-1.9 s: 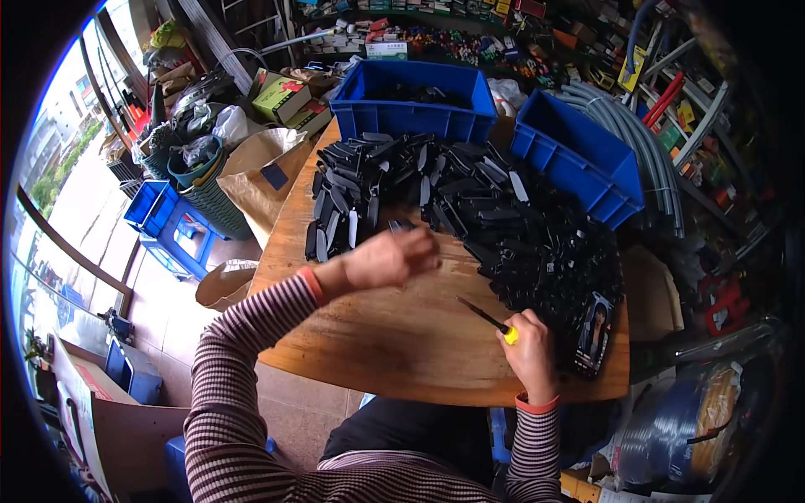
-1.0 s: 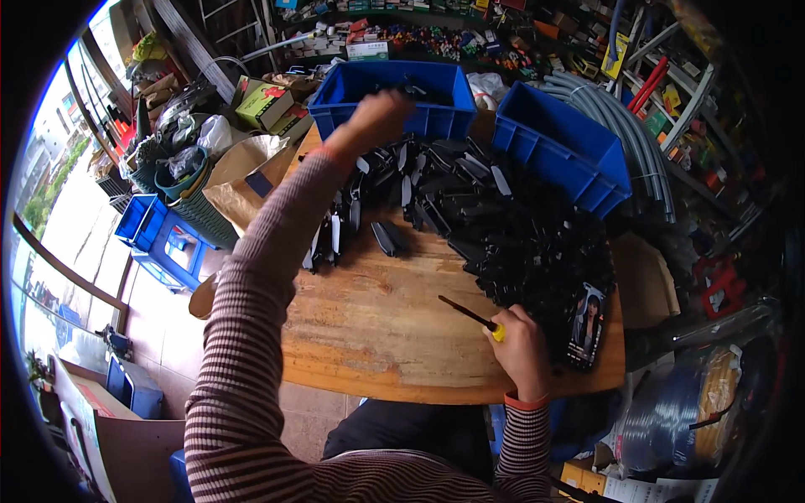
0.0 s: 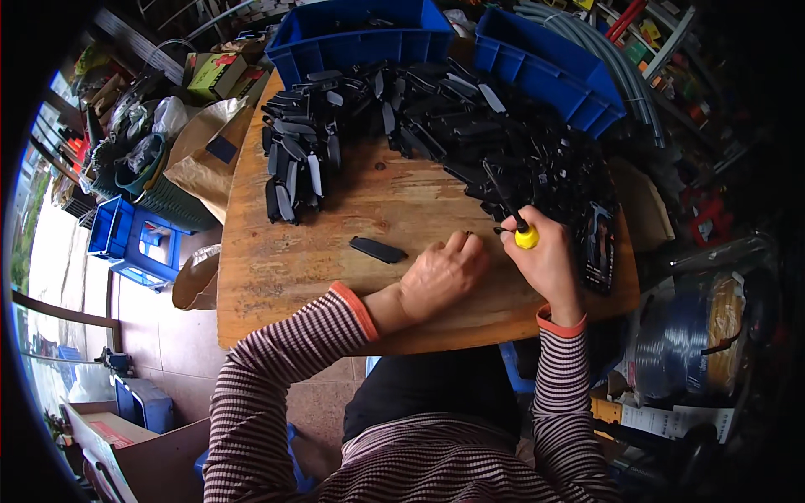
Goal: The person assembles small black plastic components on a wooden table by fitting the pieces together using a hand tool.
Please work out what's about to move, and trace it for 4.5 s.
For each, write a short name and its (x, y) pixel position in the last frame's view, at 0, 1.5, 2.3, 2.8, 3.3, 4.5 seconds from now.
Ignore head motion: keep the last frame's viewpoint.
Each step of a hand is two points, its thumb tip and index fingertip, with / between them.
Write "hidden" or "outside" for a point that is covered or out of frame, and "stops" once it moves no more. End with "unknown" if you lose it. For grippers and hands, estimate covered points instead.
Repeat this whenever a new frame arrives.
yellow and black screwdriver: (525, 234) (547, 256) (538, 246) (504, 243) (504, 253) (537, 239)
oblong black plastic piece: (377, 249) (377, 249) (442, 252) (479, 255) (485, 259) hidden
oblong black plastic piece: (467, 236) (455, 254) (477, 269) hidden hidden hidden
left hand: (462, 270)/(472, 254) (466, 297)/(486, 280) (472, 247)/(487, 239) (463, 302)/(481, 281) (468, 299)/(484, 280) (415, 148)/(429, 137)
right hand: (505, 232)/(515, 226) (530, 247)/(534, 243) (515, 246)/(528, 241) (488, 241)/(495, 236) (499, 253)/(501, 242) (525, 233)/(530, 221)

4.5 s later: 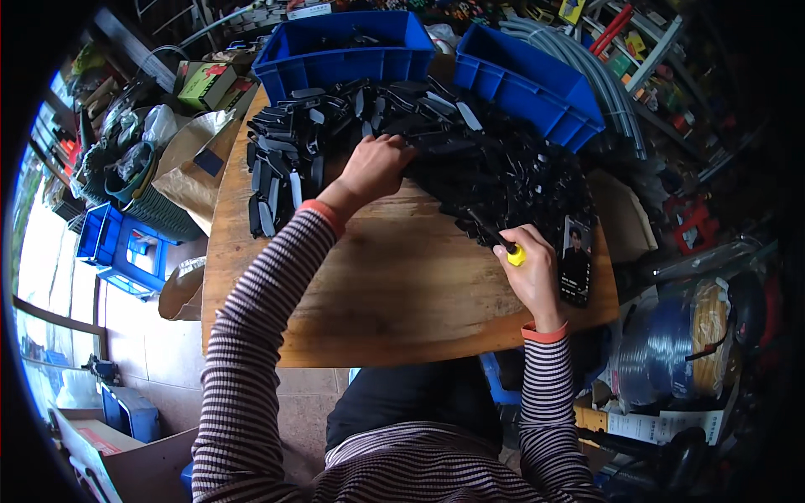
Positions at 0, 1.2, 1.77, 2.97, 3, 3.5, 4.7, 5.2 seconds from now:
yellow and black screwdriver: (513, 253) (513, 253) (450, 274) (524, 270) (522, 269) (506, 259) (456, 265) (492, 229)
left hand: (395, 164)/(409, 154) (429, 311)/(450, 292) (428, 319)/(444, 301) (386, 81)/(390, 62) (412, 113)/(414, 94) (425, 257)/(452, 250) (417, 322)/(438, 304) (414, 328)/(435, 310)
right hand: (502, 247)/(506, 236) (499, 262)/(506, 249) (449, 264)/(452, 259) (509, 271)/(516, 260) (512, 271)/(519, 261) (488, 255)/(496, 250) (442, 265)/(445, 253) (442, 243)/(447, 238)

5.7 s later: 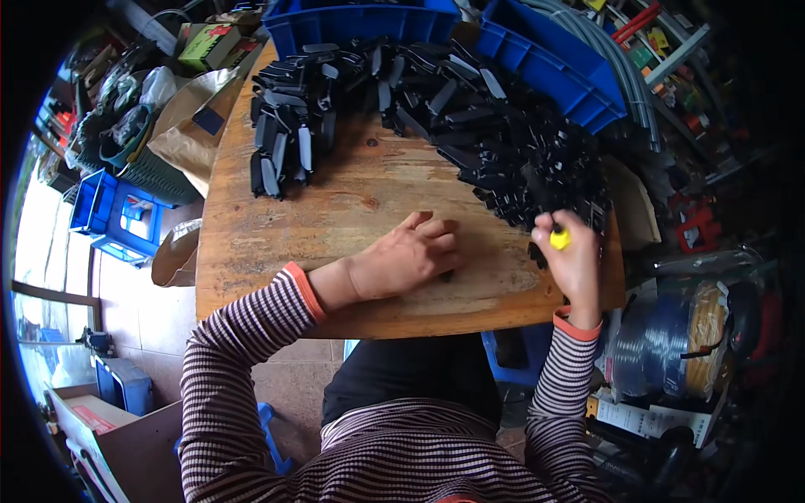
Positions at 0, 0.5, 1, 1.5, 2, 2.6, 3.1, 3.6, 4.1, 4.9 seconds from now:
yellow and black screwdriver: (558, 236) (526, 246) (491, 250) (525, 244) (505, 256) (479, 249) (469, 259) (532, 209) (559, 289) (521, 245)
oblong black plastic piece: hidden hidden (421, 225) (448, 244) (451, 252) (456, 252) (458, 251) (458, 252) (428, 262) hidden
oblong black plastic piece: hidden hidden hidden (440, 289) (440, 289) (440, 289) (440, 289) (440, 289) (433, 272) (455, 227)
left hand: (440, 269)/(456, 255) (319, 148)/(316, 123) (420, 225)/(435, 202) (409, 264)/(433, 239) (415, 286)/(451, 257) (437, 287)/(463, 271) (436, 297)/(456, 282) (437, 293)/(454, 278) (415, 265)/(438, 251) (430, 257)/(431, 235)
right hand: (540, 228)/(544, 222) (520, 247)/(527, 236) (490, 249)/(492, 238) (505, 243)/(513, 234) (492, 258)/(501, 246) (474, 248)/(475, 237) (469, 250)/(470, 244) (495, 188)/(497, 193) (551, 284)/(562, 280) (494, 234)/(503, 232)

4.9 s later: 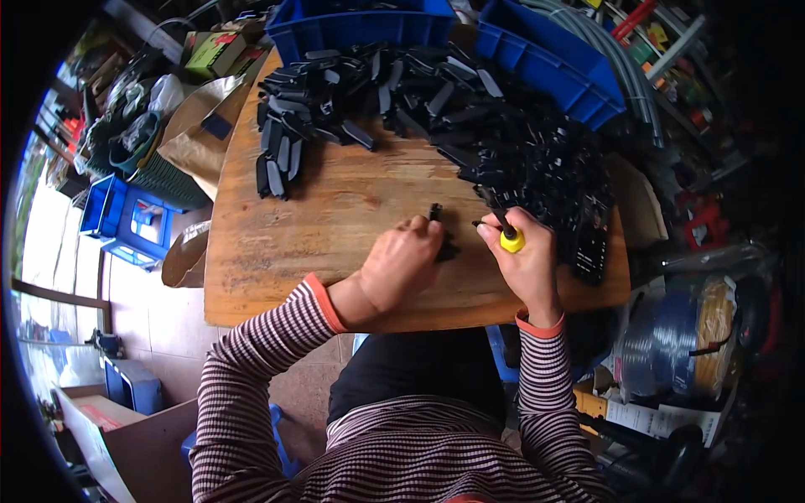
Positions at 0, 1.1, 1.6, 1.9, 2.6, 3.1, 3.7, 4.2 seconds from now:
yellow and black screwdriver: (511, 238) (547, 170) (651, 277) (645, 153) (638, 159) (582, 130) (604, 107) (615, 179)
pile of black plastic parts: (465, 123) (465, 123) (465, 123) (465, 123) (489, 157) (475, 162) (478, 148) (448, 133)
left hand: (422, 255)/(422, 233) (422, 276)/(444, 247) (349, 41)/(354, 10) (479, 17)/outside (575, 132)/(582, 114) (539, 139)/(538, 126) (520, 119)/(532, 104) (542, 198)/(545, 177)
right hand: (483, 228)/(492, 225) (503, 149)/(503, 153) (626, 257)/(629, 259) (633, 141)/(639, 133) (635, 141)/(630, 141) (576, 113)/(562, 118) (600, 88)/(572, 89) (634, 174)/(603, 159)

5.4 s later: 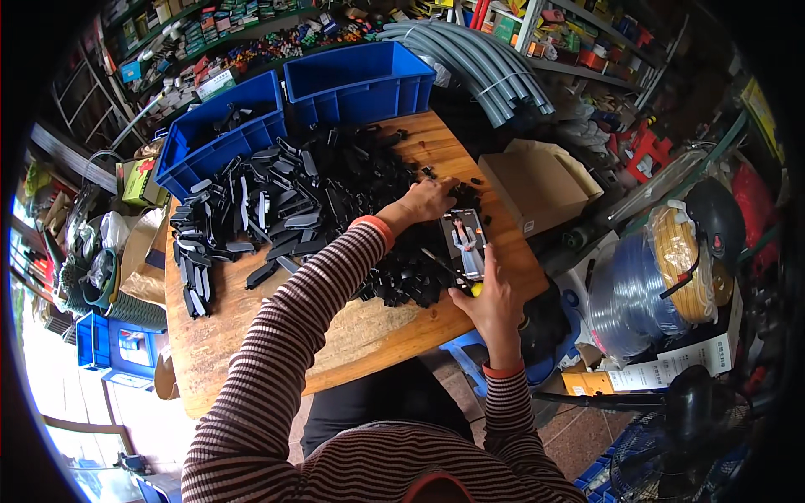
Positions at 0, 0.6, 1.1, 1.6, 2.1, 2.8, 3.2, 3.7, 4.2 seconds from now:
yellow and black screwdriver: (473, 287) (542, 319) (525, 293) (524, 294) (501, 292) (398, 294) (392, 253) (365, 245) (357, 249)
smartphone: (467, 244) (528, 274) (502, 252) (505, 253) (455, 246) stops
pile of black plastic parts: (327, 204) (334, 203) (324, 209) (325, 208) (288, 228) (298, 227) (287, 223) (281, 233) (282, 235)
left hand: (453, 200)/(456, 181) (489, 225)/(493, 203) (442, 224)/(449, 205) (456, 204)/(445, 176) (177, 209)/(172, 199) (245, 245)/(240, 220) (290, 258)/(286, 235) (262, 256)/(261, 239) (310, 303)/(327, 286)
right hand: (452, 292)/(491, 245) (518, 318)/(556, 289) (498, 291)/(534, 257) (499, 291)/(532, 261) (465, 286)/(474, 260) (385, 294)/(394, 270) (374, 264)/(377, 246) (348, 258)/(342, 242) (331, 262)/(332, 248)

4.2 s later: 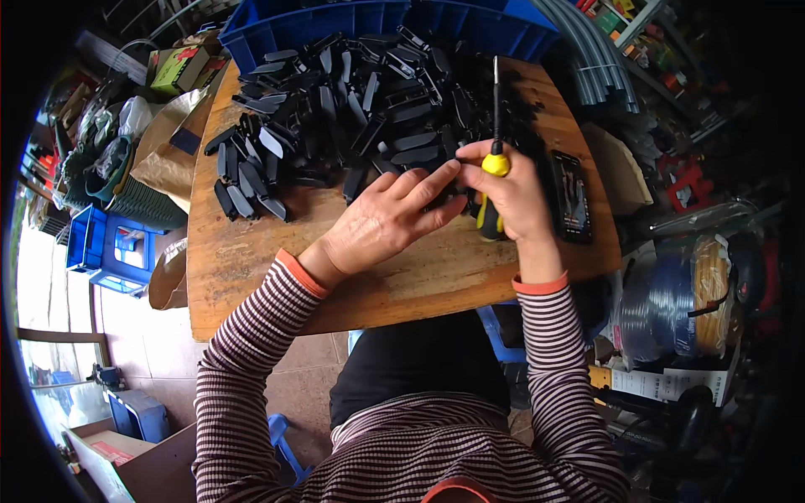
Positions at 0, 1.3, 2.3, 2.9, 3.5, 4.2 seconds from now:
yellow and black screwdriver: (496, 162) (450, 210) (492, 242) (473, 239) (482, 226) (512, 191)
left hand: (418, 209)/(455, 192) (440, 303)/(460, 281) (436, 295)/(458, 274) stops
right hand: (461, 167)/(461, 152) (448, 209)/(448, 199) (480, 246)/(477, 232) (469, 241)/(472, 231) (468, 226)/(472, 213) (465, 201)/(476, 194)

